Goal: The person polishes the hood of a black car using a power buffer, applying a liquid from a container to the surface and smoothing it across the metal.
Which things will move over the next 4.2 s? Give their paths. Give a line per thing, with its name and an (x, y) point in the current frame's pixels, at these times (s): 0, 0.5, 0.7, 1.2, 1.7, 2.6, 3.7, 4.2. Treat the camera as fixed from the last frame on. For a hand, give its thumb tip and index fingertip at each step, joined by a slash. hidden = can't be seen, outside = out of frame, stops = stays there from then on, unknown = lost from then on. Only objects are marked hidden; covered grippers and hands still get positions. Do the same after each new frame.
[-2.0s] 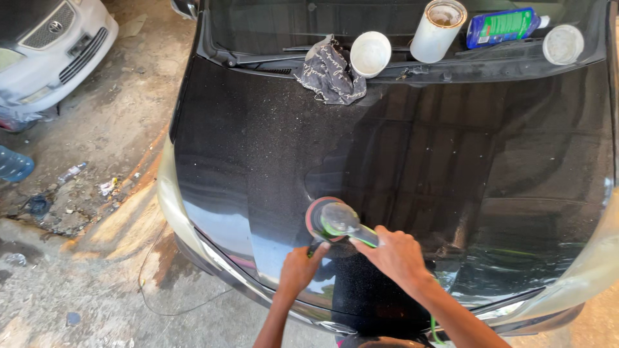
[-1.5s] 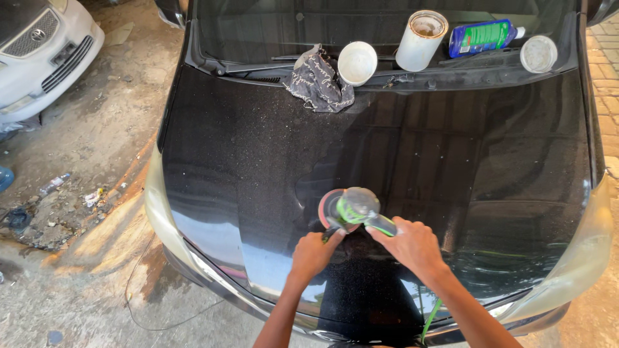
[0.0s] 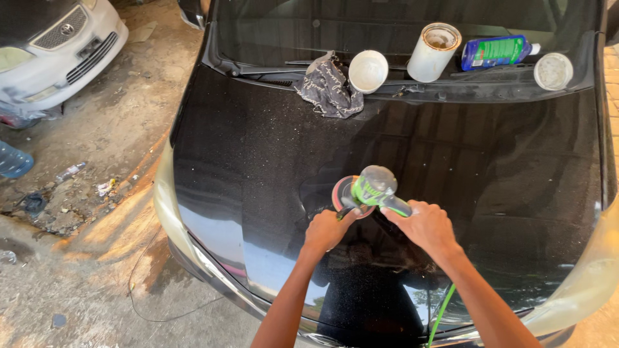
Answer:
green and gray power buffer: (372, 189) (349, 194) (330, 193) (345, 147) (319, 202) (379, 143) (382, 220) (361, 279)
left hand: (358, 210)/(340, 228) (342, 218)/(327, 237) (325, 215)/(313, 246) (337, 169)/(323, 199) (316, 227)/(307, 258) (368, 164)/(352, 189) (372, 245)/(354, 262) (354, 309)/(339, 325)
right hand: (384, 211)/(409, 214) (366, 213)/(392, 211) (349, 211)/(374, 206) (361, 165)/(384, 160) (339, 218)/(363, 210) (394, 164)/(417, 159) (399, 246)/(427, 245) (385, 304)/(409, 297)

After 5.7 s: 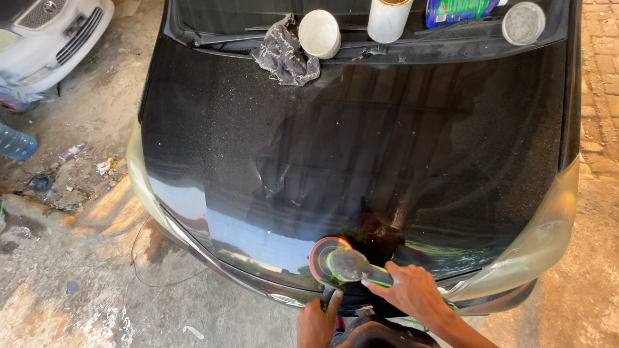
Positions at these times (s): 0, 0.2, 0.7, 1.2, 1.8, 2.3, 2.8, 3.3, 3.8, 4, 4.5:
green and gray power buffer: (345, 264) (365, 248) (416, 230) (444, 217) (433, 209) (404, 253) (367, 261) (376, 248) (373, 225) (333, 238) (277, 214)
left hand: (340, 292)/(325, 307) (357, 274)/(341, 293) (403, 256)/(382, 271) (435, 243)/(411, 260) (418, 233)/(395, 248) (393, 279)/(372, 294) (356, 288)/(339, 300) (365, 272)/(349, 284) (341, 249)/(329, 250) (306, 262)/(296, 266) (256, 241)/(246, 252)
right hand: (366, 284)/(391, 276) (388, 277)/(411, 263) (441, 262)/(453, 250) (480, 250)/(461, 237) (470, 240)/(446, 230) (427, 289)/(446, 278) (397, 294)/(408, 275) (408, 282)/(418, 259) (393, 265)/(405, 245) (351, 280)/(363, 257) (304, 261)/(302, 231)

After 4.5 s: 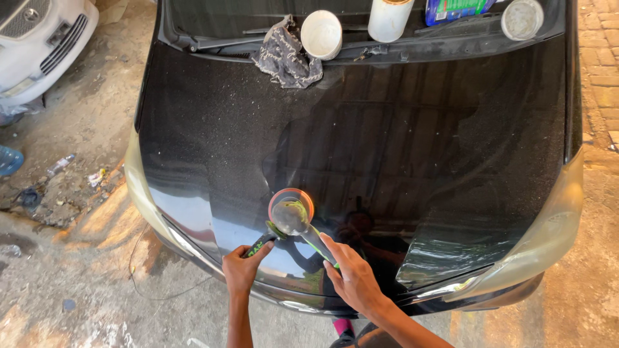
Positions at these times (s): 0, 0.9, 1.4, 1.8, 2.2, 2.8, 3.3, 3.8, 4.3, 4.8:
green and gray power buffer: (291, 217) (441, 207) (330, 193) (274, 181) (342, 177) (448, 173) (358, 158) (285, 152) (403, 151) (443, 145)
left hand: (270, 247)/(259, 258) (392, 220)/(374, 217) (296, 216)/(279, 220) (248, 211)/(232, 223) (306, 202)/(287, 211) (403, 183)/(375, 186) (321, 178)/(299, 187) (256, 176)/(240, 190) (361, 169)/(335, 179) (398, 158)/(367, 162)
right hand: (326, 263)/(324, 233) (456, 258)/(470, 232) (347, 240)/(356, 212) (298, 222)/(299, 193) (363, 225)/(372, 194) (455, 228)/(471, 204) (371, 204)/(382, 177) (305, 188)/(310, 161) (417, 197)/(429, 172) (449, 194)/(467, 171)

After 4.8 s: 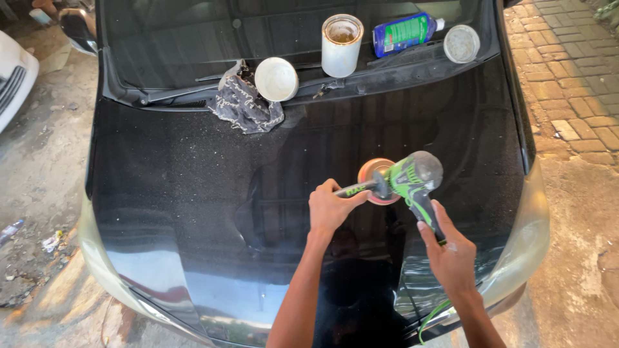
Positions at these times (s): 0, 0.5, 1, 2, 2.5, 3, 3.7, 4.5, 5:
green and gray power buffer: (409, 178) (294, 175) (343, 158) (331, 145) (328, 133) (446, 113) (321, 120) (443, 86) (401, 82)
left hand: (368, 195)/(340, 200) (264, 199)/(244, 214) (308, 181)/(287, 196) (298, 168)/(276, 183) (295, 158)/(276, 175) (406, 130)/(376, 138) (290, 146)/(271, 163) (405, 103)/(375, 115) (367, 105)/(344, 122)
right hand: (422, 225)/(435, 201) (315, 212)/(320, 186) (363, 196)/(371, 171) (350, 181)/(357, 156) (350, 167)/(356, 141) (460, 152)/(474, 130) (342, 151)/(348, 126) (459, 120)/(471, 98) (420, 115)/(429, 92)

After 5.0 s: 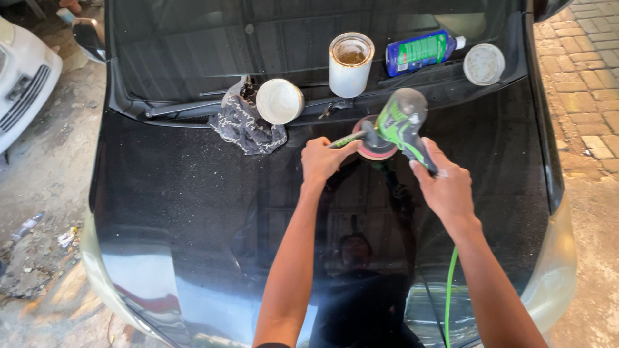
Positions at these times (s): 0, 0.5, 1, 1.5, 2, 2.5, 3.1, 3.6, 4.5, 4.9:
green and gray power buffer: (397, 124) (307, 133) (370, 110) (453, 99) (454, 130) (456, 136) (337, 133) (303, 126) (316, 178) (336, 139)
left hand: (358, 145)/(335, 159) (281, 162)/(265, 182) (340, 138)/(318, 158) (415, 123)/(387, 140) (412, 154)/(383, 170) (415, 162)/(386, 175) (314, 164)/(298, 185) (287, 158)/(277, 184) (298, 214)/(290, 236) (315, 172)/(306, 191)
right hand: (414, 162)/(425, 138) (332, 162)/(335, 136) (396, 141)/(401, 115) (475, 137)/(486, 111) (475, 173)/(488, 146) (477, 180)/(491, 152) (365, 161)/(368, 133) (334, 146)/(331, 119) (354, 206)/(347, 176) (366, 166)/(367, 137)

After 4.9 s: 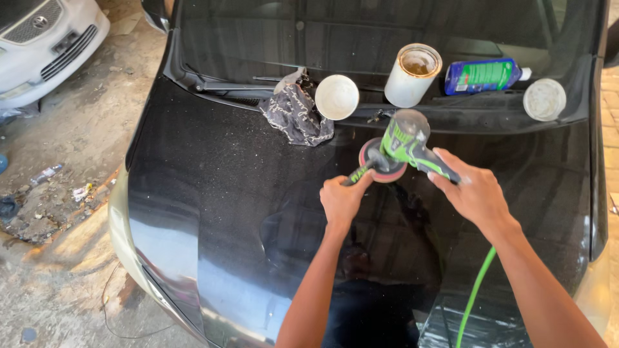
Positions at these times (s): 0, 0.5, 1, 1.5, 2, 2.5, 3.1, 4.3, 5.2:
green and gray power buffer: (401, 143) (368, 180) (303, 249) (340, 170) (294, 219) (264, 287) (334, 210) (315, 270) (295, 273)
left hand: (372, 172)/(356, 190) (339, 210)/(322, 231) (285, 288)/(281, 305) (317, 203)/(304, 226) (276, 253)/(269, 272) (252, 330)/(252, 346) (309, 245)/(297, 265) (299, 309)/(291, 322) (280, 313)/(277, 326)
right hand: (430, 175)/(437, 146) (398, 214)/(402, 185) (337, 282)/(336, 250) (369, 197)/(371, 175) (323, 247)/(325, 222) (297, 319)/(295, 286) (360, 242)/(367, 219) (347, 308)/(352, 279) (329, 306)/(335, 281)

